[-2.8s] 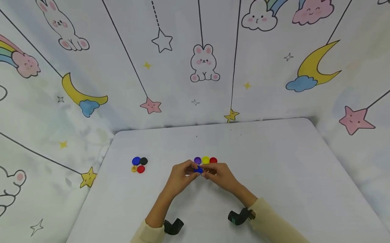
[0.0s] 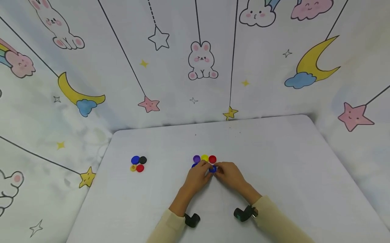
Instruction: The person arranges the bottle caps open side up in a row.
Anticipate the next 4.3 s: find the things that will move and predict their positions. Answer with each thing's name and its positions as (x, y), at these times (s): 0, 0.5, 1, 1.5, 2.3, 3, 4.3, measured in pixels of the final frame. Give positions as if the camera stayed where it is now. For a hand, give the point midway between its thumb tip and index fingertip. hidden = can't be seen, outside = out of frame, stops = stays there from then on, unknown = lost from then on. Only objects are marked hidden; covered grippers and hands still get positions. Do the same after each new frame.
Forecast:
red bottle cap: (140, 168) (140, 168) (140, 168) (140, 168) (142, 167) (154, 174) (199, 175)
left hand: (214, 172) (212, 170) (179, 163) (152, 176) (149, 171) (157, 173) (201, 177)
right hand: (215, 170) (216, 171) (211, 178) (210, 180) (214, 181) (215, 182) (204, 174)

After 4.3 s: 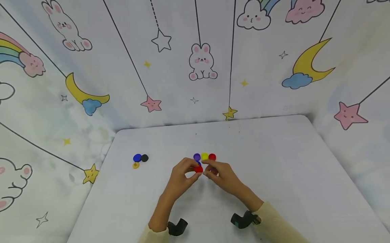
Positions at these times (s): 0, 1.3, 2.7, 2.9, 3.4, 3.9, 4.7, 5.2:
red bottle cap: (199, 169) (204, 167) stops
left hand: (201, 172) (204, 173) (205, 168) (206, 168) (200, 162) (174, 165) (142, 162) (140, 165)
right hand: (204, 169) (207, 169) (210, 164) (211, 164) (214, 164) (213, 167) (212, 173) (212, 171)

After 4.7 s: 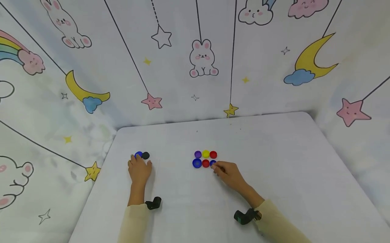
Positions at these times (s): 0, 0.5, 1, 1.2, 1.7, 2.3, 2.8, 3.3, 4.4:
small gold bottle cap: hidden hidden hidden hidden (157, 160) (168, 158) (175, 159) (182, 163) (200, 169)
left hand: (144, 160) (142, 163) (146, 165) (149, 163) (159, 161) (170, 159) (177, 161) (184, 164) (200, 173)
right hand: (213, 170) (214, 169) (216, 169) (217, 169) (216, 169) (216, 169) (215, 169) (213, 170) (201, 170)

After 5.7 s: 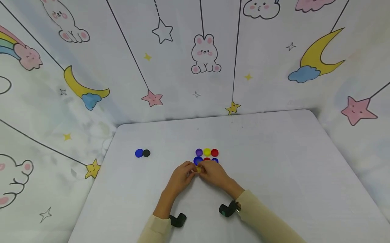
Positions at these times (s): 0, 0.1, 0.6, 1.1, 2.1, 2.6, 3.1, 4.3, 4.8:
black bottle cap: (146, 153) (146, 153) (146, 153) (146, 153) (154, 156) (159, 158) (173, 156) (193, 162) (200, 165)
left hand: (197, 173) (196, 174) (193, 167) (159, 156) (149, 157) (162, 156) (177, 156) (194, 163) (199, 168)

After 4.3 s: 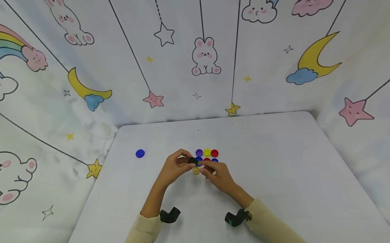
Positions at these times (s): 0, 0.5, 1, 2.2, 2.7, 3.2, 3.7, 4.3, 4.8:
black bottle cap: (193, 161) (200, 164) (206, 167) (211, 171) stops
large blue bottle cap: (140, 153) (140, 153) (140, 153) (140, 153) (140, 153) (140, 153) (140, 153) (141, 152) (149, 155)
left hand: (194, 163) (199, 167) (205, 173) (212, 176) (214, 173) (186, 160) (156, 155) (145, 155) (149, 155)
right hand: (200, 168) (203, 169) (207, 170) (222, 162) (225, 160) (226, 161) stops

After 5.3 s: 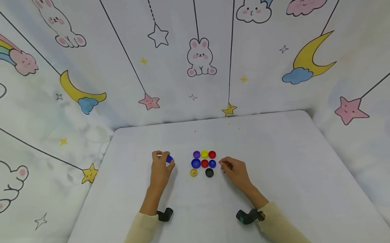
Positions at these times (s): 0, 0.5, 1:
large blue bottle cap: (169, 159) (193, 161) (201, 162)
left hand: (173, 158) (197, 161) (203, 163)
right hand: (221, 164) (211, 166) (207, 166)

